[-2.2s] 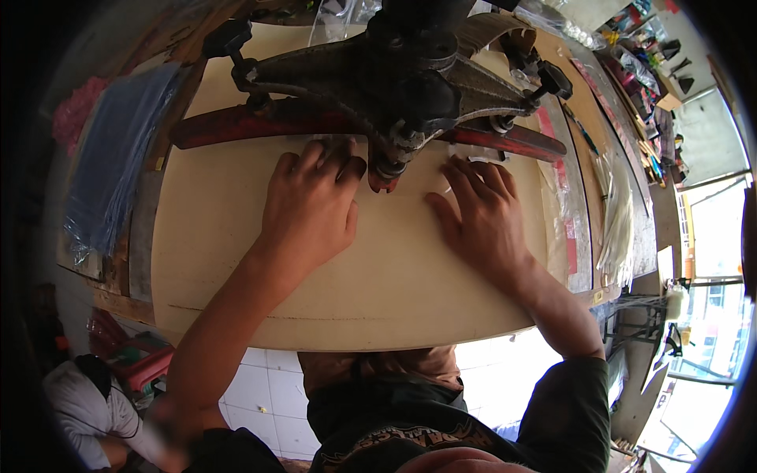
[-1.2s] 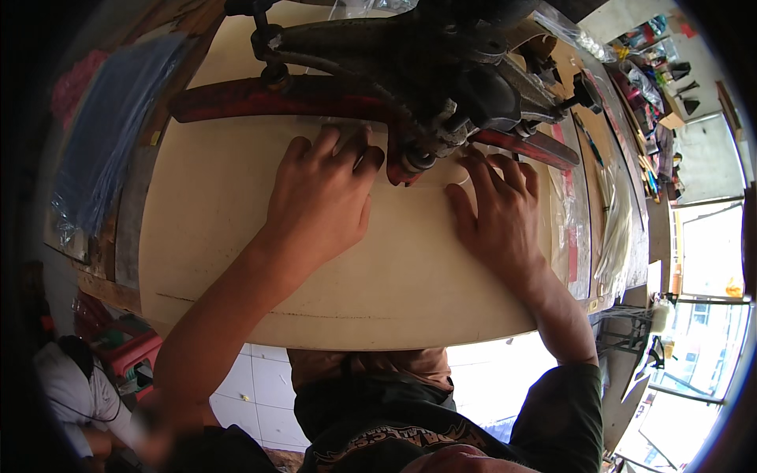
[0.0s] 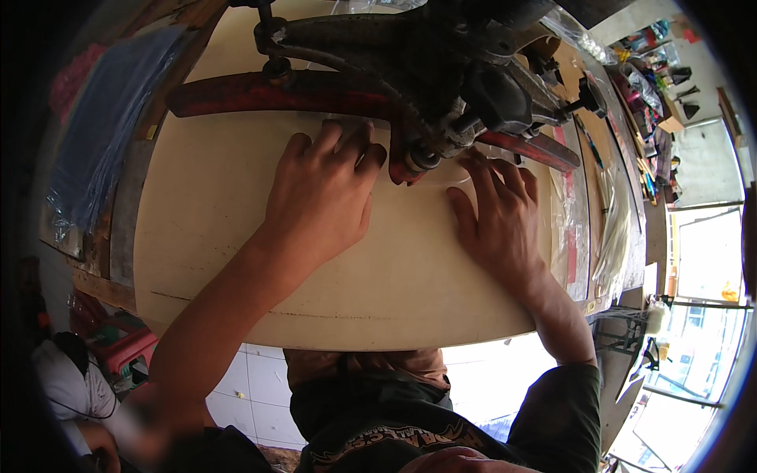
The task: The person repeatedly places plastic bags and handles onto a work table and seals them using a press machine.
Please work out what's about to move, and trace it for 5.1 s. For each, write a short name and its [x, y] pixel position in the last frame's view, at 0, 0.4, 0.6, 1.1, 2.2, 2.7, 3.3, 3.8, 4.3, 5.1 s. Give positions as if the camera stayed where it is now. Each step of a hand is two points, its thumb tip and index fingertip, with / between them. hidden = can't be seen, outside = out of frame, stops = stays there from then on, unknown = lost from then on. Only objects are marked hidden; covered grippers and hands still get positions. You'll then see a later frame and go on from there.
clear plastic bag with handle: [364, 123] [364, 121] [363, 121] [364, 122] [364, 124] [381, 125] [400, 121] stops
left hand: [349, 185]/[364, 153] [349, 185]/[364, 153] [350, 186]/[365, 154] [349, 187]/[365, 151] [346, 187]/[366, 149] [355, 183]/[367, 150] [373, 185]/[373, 159] stops

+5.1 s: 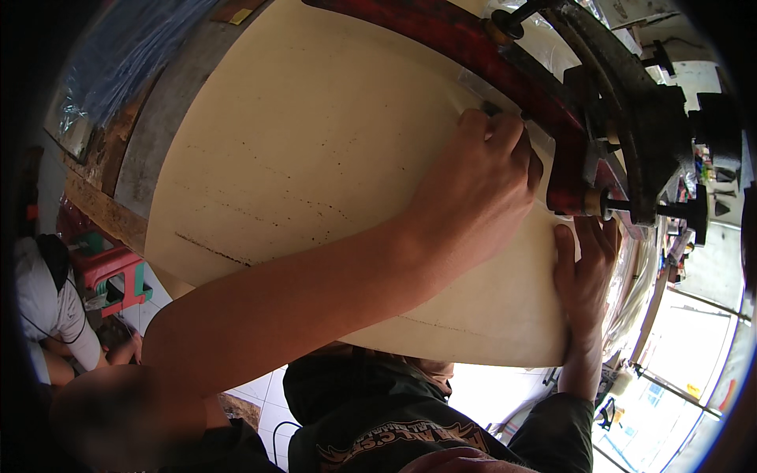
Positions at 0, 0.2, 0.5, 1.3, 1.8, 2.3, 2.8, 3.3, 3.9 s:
clear plastic bag with handle: [538, 137] [536, 136] [535, 139] [557, 157] stops
left hand: [500, 187]/[500, 160] [499, 184]/[498, 158] [500, 189]/[505, 163] [328, 206]/[341, 183] [252, 159]/[259, 139] [245, 166]/[249, 146] [235, 160]/[242, 147] stops
right hand: [562, 227]/[572, 204] [562, 225]/[572, 203] [559, 229]/[575, 199] [579, 318]/[586, 307] [589, 327]/[594, 323] stops

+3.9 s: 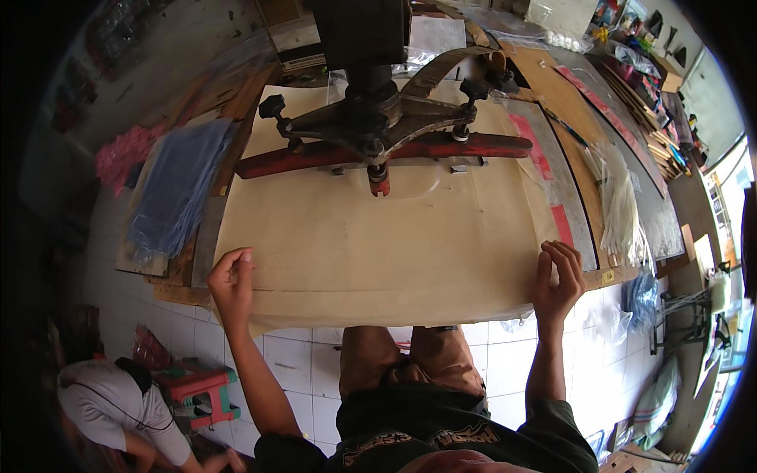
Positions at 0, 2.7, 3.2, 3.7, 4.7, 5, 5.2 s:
left hand: [246, 253]/[249, 250] [248, 252]/[251, 249] [247, 252]/[250, 249] [248, 251]/[251, 248] [301, 228]/[299, 222] [340, 184]/[340, 172] [350, 167]/[349, 155]

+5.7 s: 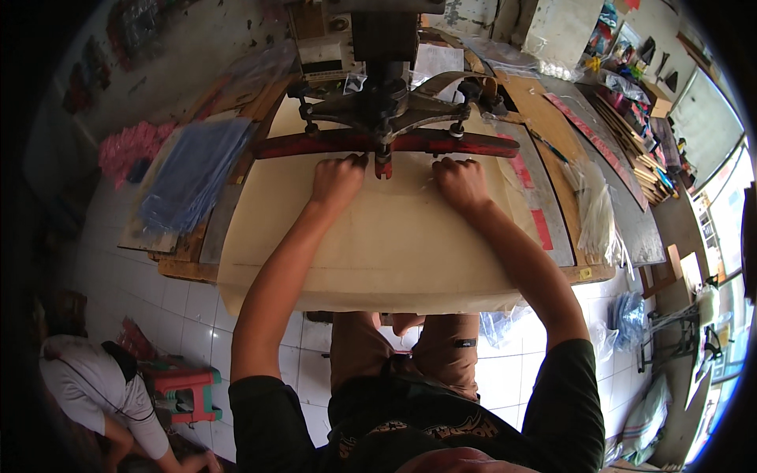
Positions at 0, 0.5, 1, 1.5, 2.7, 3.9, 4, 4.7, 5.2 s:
clear plastic bag with handle: [403, 156] [404, 159] [399, 206] [401, 207] [411, 213] [408, 253] [410, 193] [424, 289] [419, 284]
left hand: [362, 163]/[361, 158] [365, 168]/[359, 171] [369, 250]/[369, 250] [371, 252]/[372, 247] [370, 250]/[372, 244] [324, 218]/[324, 209] [314, 140]/[313, 113] [314, 229]/[334, 159] [350, 258]/[319, 213]
right hand: [440, 175]/[441, 172] [443, 175]/[446, 176] [348, 336]/[341, 317] [279, 393]/[287, 367] [284, 369]/[286, 346] [480, 214]/[477, 202] [499, 161]/[494, 148] [508, 214]/[498, 207] [501, 287]/[517, 210]

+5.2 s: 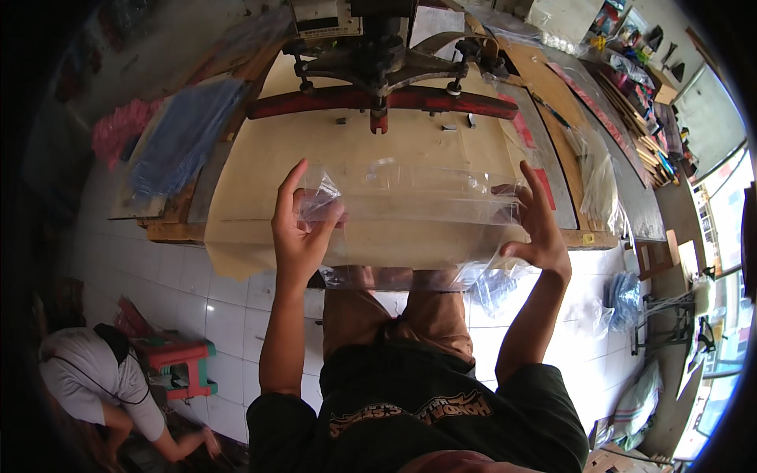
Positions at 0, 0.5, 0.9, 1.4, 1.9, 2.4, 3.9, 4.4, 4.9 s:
clear plastic bag with handle: [414, 227] [410, 228] [415, 231] [417, 241] [436, 245] [444, 267] [431, 224] [385, 162] [360, 95]
left hand: [340, 208]/[308, 162] [330, 212]/[322, 175] [334, 214]/[326, 182] [329, 222]/[327, 218] [319, 186]/[336, 198] [296, 199]/[315, 250] [424, 171]/[402, 123] [450, 277]/[428, 219] [397, 207]/[427, 174]
right hand: [502, 241]/[518, 162] [502, 214]/[512, 177] [509, 214]/[513, 186] [525, 217]/[522, 204] [560, 195]/[537, 206] [590, 223]/[569, 244] [452, 147]/[437, 97] [457, 51]/[456, 53] outside

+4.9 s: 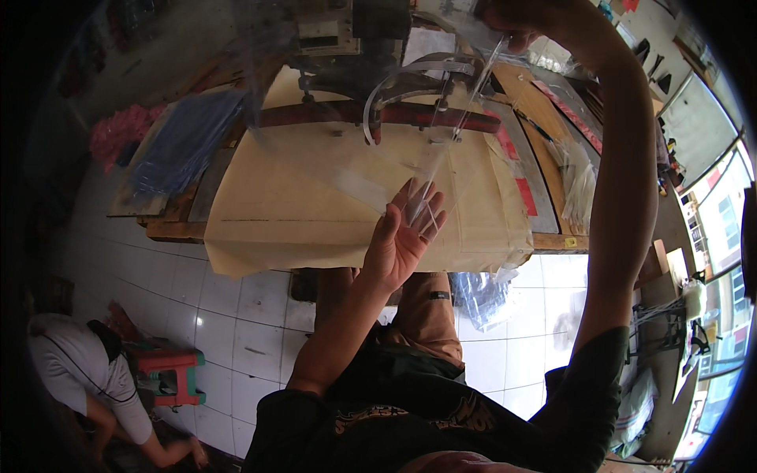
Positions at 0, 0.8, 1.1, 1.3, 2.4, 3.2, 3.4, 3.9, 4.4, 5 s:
clear plastic bag with handle: [361, 106] [400, 137] [402, 261] [392, 244] [391, 169] [392, 131] [392, 126] [395, 104] [395, 102] [391, 108]
left hand: [390, 209]/[417, 182] [320, 249]/[322, 240] [320, 323]/[319, 327] [311, 306]/[309, 311] [322, 191]/[319, 199] [314, 143]/[320, 132] [320, 139]/[323, 130] [324, 123]/[325, 124] [334, 149]/[328, 128] [332, 151]/[326, 129]
right hand: [486, 16]/[482, 17] [559, 183]/[547, 171] [502, 305]/[496, 303] [491, 291]/[483, 293] [471, 190]/[466, 198] [458, 153]/[455, 146] [458, 150]/[455, 140] [456, 135]/[455, 125] [452, 135]/[452, 116] [444, 152]/[447, 137]

